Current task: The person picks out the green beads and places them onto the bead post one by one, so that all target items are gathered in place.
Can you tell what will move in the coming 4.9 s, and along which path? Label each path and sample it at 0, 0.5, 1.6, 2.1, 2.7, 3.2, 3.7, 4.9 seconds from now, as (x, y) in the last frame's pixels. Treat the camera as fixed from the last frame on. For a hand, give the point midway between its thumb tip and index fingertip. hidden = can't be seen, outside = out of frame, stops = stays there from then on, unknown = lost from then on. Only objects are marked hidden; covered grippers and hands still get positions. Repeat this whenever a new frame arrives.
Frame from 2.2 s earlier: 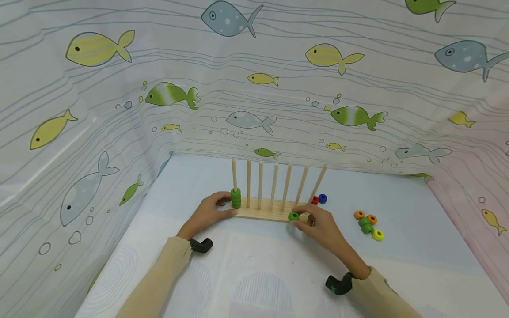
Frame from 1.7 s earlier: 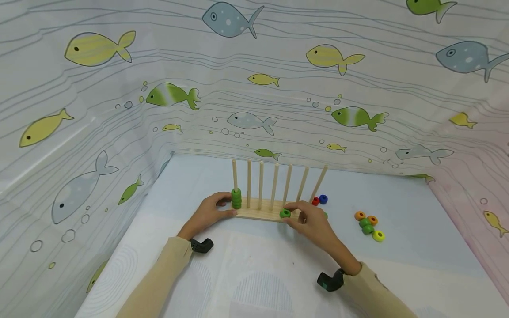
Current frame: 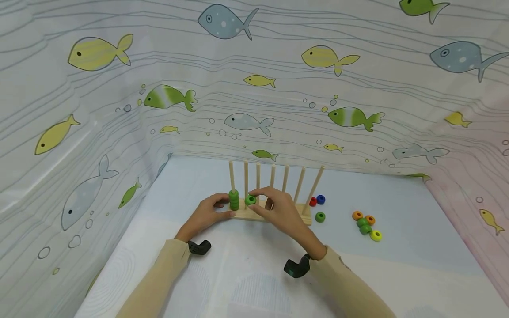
green wooden bead: (251, 201) (242, 191) (229, 173) (231, 165) (230, 162) (232, 190) stops
right hand: (245, 202) (236, 193) (225, 172) (227, 164) (226, 162) (225, 162) (229, 170) (252, 200)

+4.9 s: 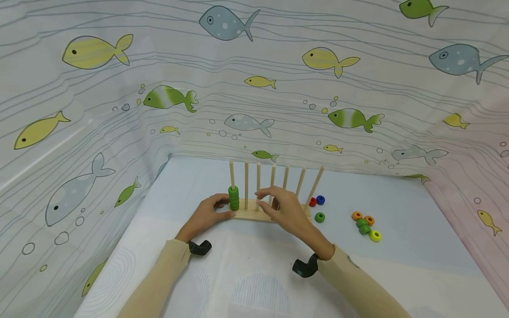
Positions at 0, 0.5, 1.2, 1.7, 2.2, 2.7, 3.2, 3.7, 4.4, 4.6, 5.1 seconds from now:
right hand: (252, 200) (264, 209) (279, 217) (291, 221) (304, 221) (313, 219) (315, 217) (316, 218) (314, 220) (313, 221) (310, 223)

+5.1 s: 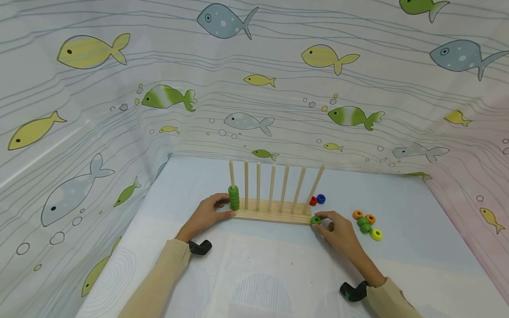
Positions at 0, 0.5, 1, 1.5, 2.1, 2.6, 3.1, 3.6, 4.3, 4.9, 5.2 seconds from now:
green wooden bead: (316, 221) (309, 221) (299, 219) (291, 218) (282, 215) (275, 210) (267, 205) (261, 200) (252, 193) (245, 184) (242, 178)
right hand: (311, 222) (305, 224) (294, 223) (286, 222) (277, 218) (270, 212) (262, 207) (256, 202) (247, 195) (240, 186) (238, 180)

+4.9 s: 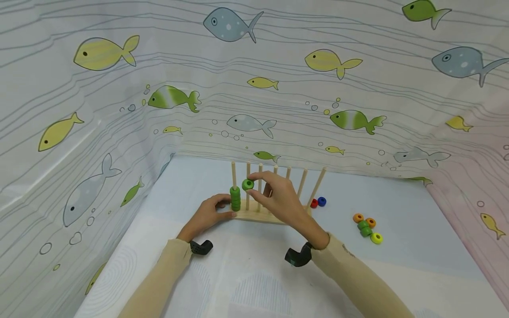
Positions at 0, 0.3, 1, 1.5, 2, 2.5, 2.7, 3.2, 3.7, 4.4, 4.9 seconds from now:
green wooden bead: (247, 185) (244, 179) (238, 167) (235, 164) (234, 162) (235, 186) stops
right hand: (243, 187) (240, 181) (233, 167) (230, 164) (230, 161) (231, 169) (232, 173) (243, 186) (262, 200) (285, 215) (304, 221)

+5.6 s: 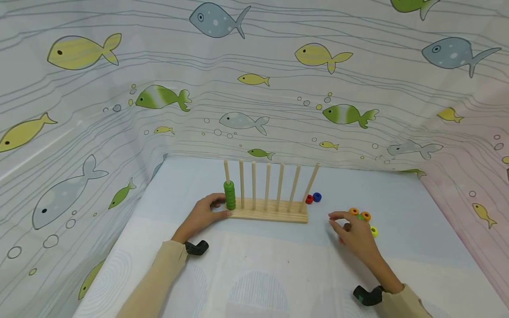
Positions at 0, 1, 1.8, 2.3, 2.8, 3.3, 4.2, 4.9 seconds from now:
green wooden bead: hidden (365, 225) (361, 225) (359, 227) (357, 226) (346, 226) (331, 225) (316, 223)
right hand: (326, 222) (356, 225) (358, 227) (356, 228) (353, 227) (344, 224) (327, 227) (312, 225)

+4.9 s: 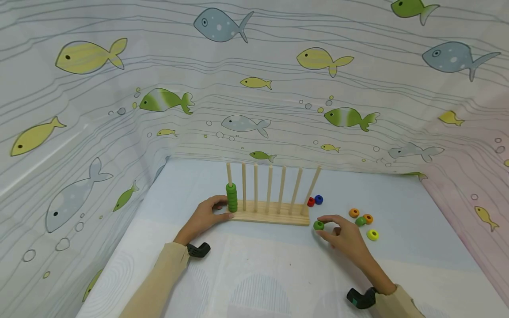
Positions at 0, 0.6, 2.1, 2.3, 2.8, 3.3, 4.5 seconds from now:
green wooden bead: (318, 225) (307, 222) (287, 220) (284, 219) (277, 217) (269, 215) (251, 203)
right hand: (314, 228) (303, 226) (282, 224) (280, 223) (272, 220) (264, 219) (245, 204)

